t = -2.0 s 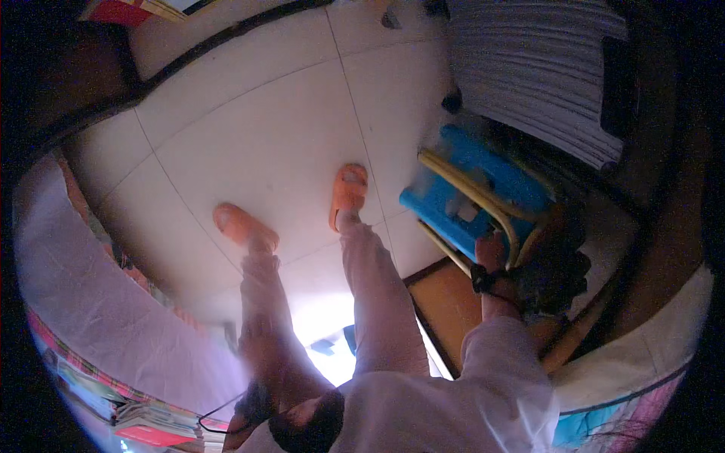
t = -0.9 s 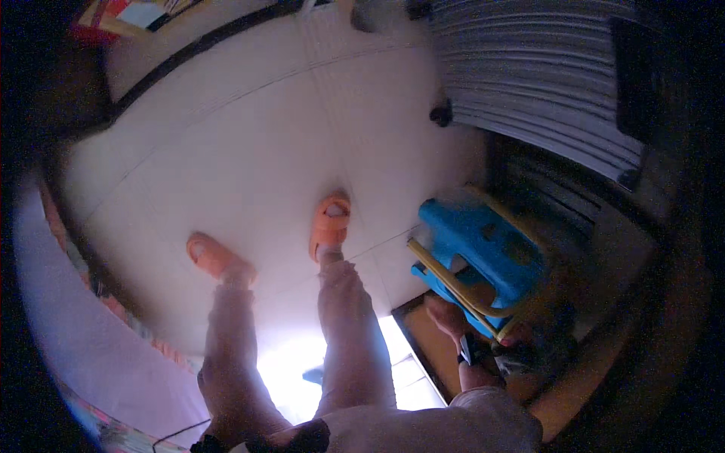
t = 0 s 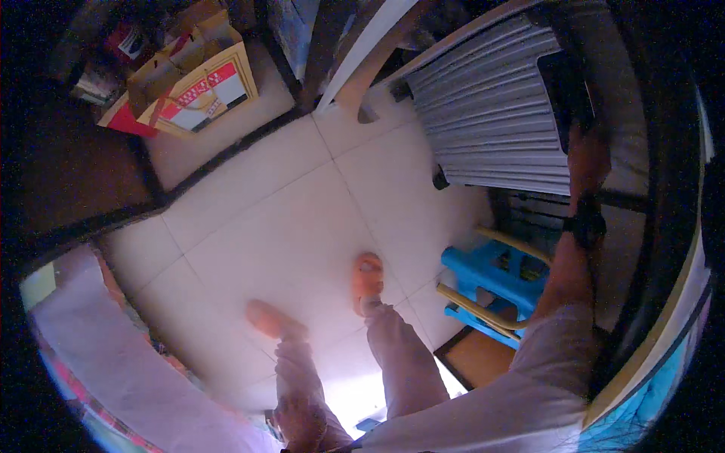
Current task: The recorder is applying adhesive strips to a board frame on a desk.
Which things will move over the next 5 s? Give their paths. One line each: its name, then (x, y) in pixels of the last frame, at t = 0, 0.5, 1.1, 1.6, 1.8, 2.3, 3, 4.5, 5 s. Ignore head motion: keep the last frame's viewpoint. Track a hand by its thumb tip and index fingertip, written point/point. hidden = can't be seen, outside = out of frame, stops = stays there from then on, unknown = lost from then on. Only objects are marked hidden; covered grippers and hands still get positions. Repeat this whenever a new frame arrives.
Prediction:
gray ribbed suitcase: (510, 113) (502, 123) (478, 162) (460, 218) (442, 240) (462, 275) (403, 258) (425, 419) outside
white picture frame with torn cardboard backing: (379, 51) (379, 51) (379, 51) (379, 51) (379, 51) (379, 51) hidden (390, 174) (390, 252)
left hand: (315, 406)/(304, 397) (316, 405)/(307, 398) (314, 400)/(304, 396) (305, 400)/(299, 397) (293, 395)/(288, 390) (368, 388)/(348, 352) (492, 119)/(501, 87) (336, 273)/(372, 240) (274, 355)/(295, 350)
right hand: (576, 117)/(596, 122) (562, 155)/(586, 144) (556, 184)/(579, 175) (522, 225)/(555, 204) (509, 240)/(538, 215) (508, 249)/(530, 223) (449, 307)/(466, 292) outside (461, 359)/(448, 337)

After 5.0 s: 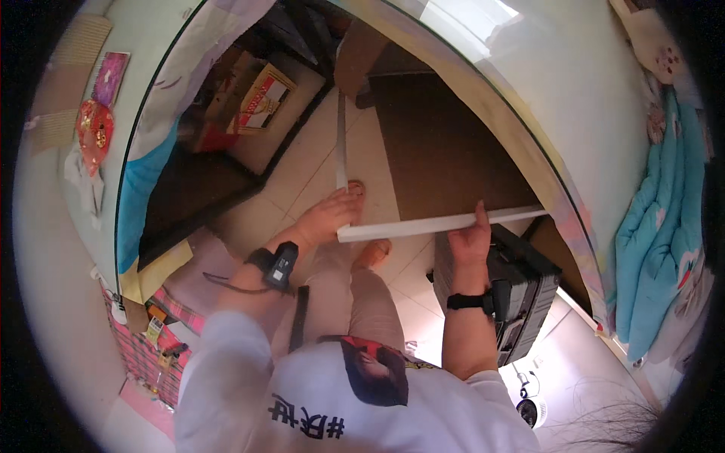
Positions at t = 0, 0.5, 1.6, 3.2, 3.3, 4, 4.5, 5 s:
white picture frame with torn cardboard backing: (431, 153) (425, 188) (395, 208) (411, 262) (407, 272) (384, 359) (354, 424) outside
left hand: (348, 224)/(360, 215) (321, 266)/(336, 247) (269, 119)/(252, 117) (267, 225)/(265, 227) (254, 234)/(252, 233) (286, 324)/(289, 317) (246, 323)/(260, 316) (172, 423)/(165, 396)
right hand: (482, 204)/(472, 192) (444, 254)/(441, 244) (426, 326)/(423, 320) (429, 337)/(428, 331) (424, 349)/(424, 343) (410, 417)/(413, 404) outside unknown

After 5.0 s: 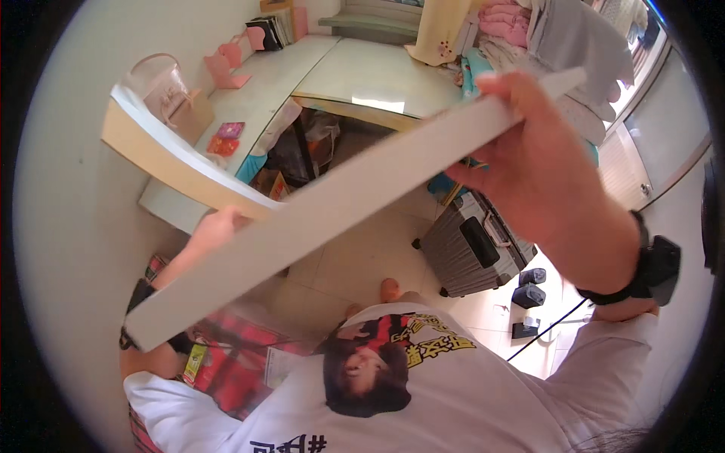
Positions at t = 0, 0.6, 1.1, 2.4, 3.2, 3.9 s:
white picture frame with torn cardboard backing: (357, 193) (178, 19) (330, 23) (389, 113) (388, 119) (377, 131)
left hand: (245, 226)/(248, 214) (128, 170)/(140, 180) (210, 76)/(220, 81) (256, 134)/(253, 134) (291, 140)/(249, 98) (363, 202)/(366, 193)

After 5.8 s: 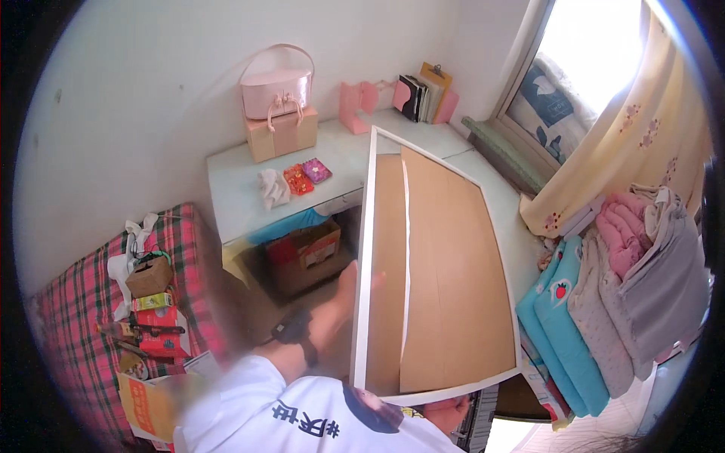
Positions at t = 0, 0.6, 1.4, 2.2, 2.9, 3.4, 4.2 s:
white picture frame with torn cardboard backing: (433, 266) (430, 269) (435, 203) (446, 189) (458, 189) (466, 182) (455, 181)
left hand: (379, 270)/(377, 265) (340, 278)/(343, 278) (365, 212)/(371, 210) (416, 212)/(422, 221) (449, 250)/(427, 238) (436, 205)/(434, 181) (411, 164)/(407, 150)
right hand: (468, 391)/(454, 373) (446, 376)/(443, 367) (464, 286)/(464, 282) (497, 258)/(492, 257) (514, 242)/(518, 249) (439, 267)/(449, 244) (439, 275)/(446, 256)

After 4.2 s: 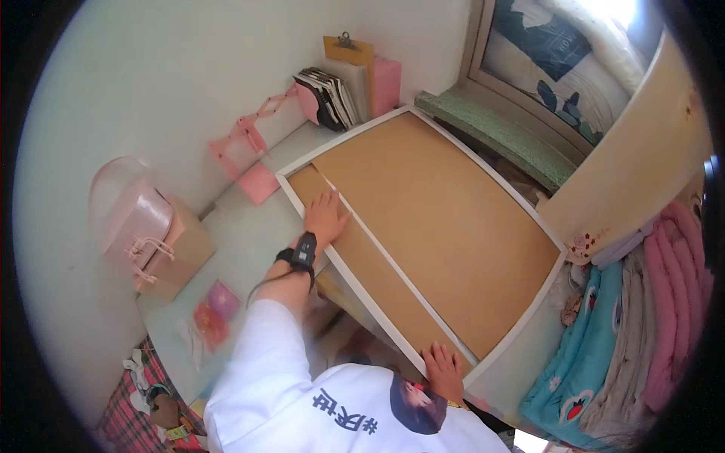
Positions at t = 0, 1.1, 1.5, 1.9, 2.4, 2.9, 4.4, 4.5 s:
white picture frame with torn cardboard backing: (421, 226) (432, 237) (421, 238) (416, 241) (415, 248) (415, 248) (425, 231) (426, 232)
left hand: (348, 215)/(338, 193) (350, 222)/(347, 199) (415, 346)/(438, 328) (438, 347)/(454, 334) (456, 333)/(449, 330) (459, 330)/(450, 328) (435, 359)/(463, 329) (435, 362)/(464, 330)
right hand: (419, 378)/(425, 351) (451, 386)/(468, 388) (460, 393)/(470, 387) (468, 398)/(477, 388) (469, 399)/(474, 389) (470, 397)/(472, 386) (486, 382)/(484, 372) (487, 380)/(485, 370)

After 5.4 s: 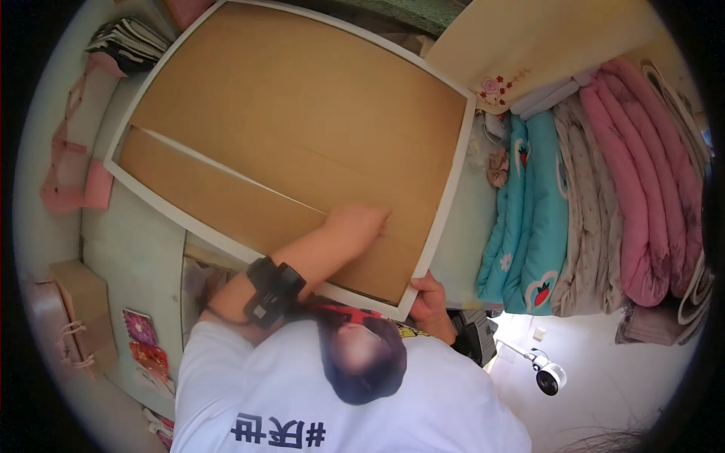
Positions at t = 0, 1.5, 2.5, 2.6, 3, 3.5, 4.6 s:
white picture frame with torn cardboard backing: (297, 142) (298, 136) (288, 141) (285, 143) (283, 149) (281, 156) (285, 166)
left hand: (383, 228)/(379, 220) (372, 246)/(401, 243) (375, 238)/(420, 216) (376, 243)/(425, 216) (382, 243)/(435, 217) (385, 244)/(431, 210) (397, 242)/(430, 214)
right hand: (413, 281)/(403, 251) (409, 272)/(407, 259) (436, 264)/(415, 263) (439, 264)/(417, 265) (439, 261)/(414, 254) (445, 262)/(422, 253) (453, 249)/(430, 246)

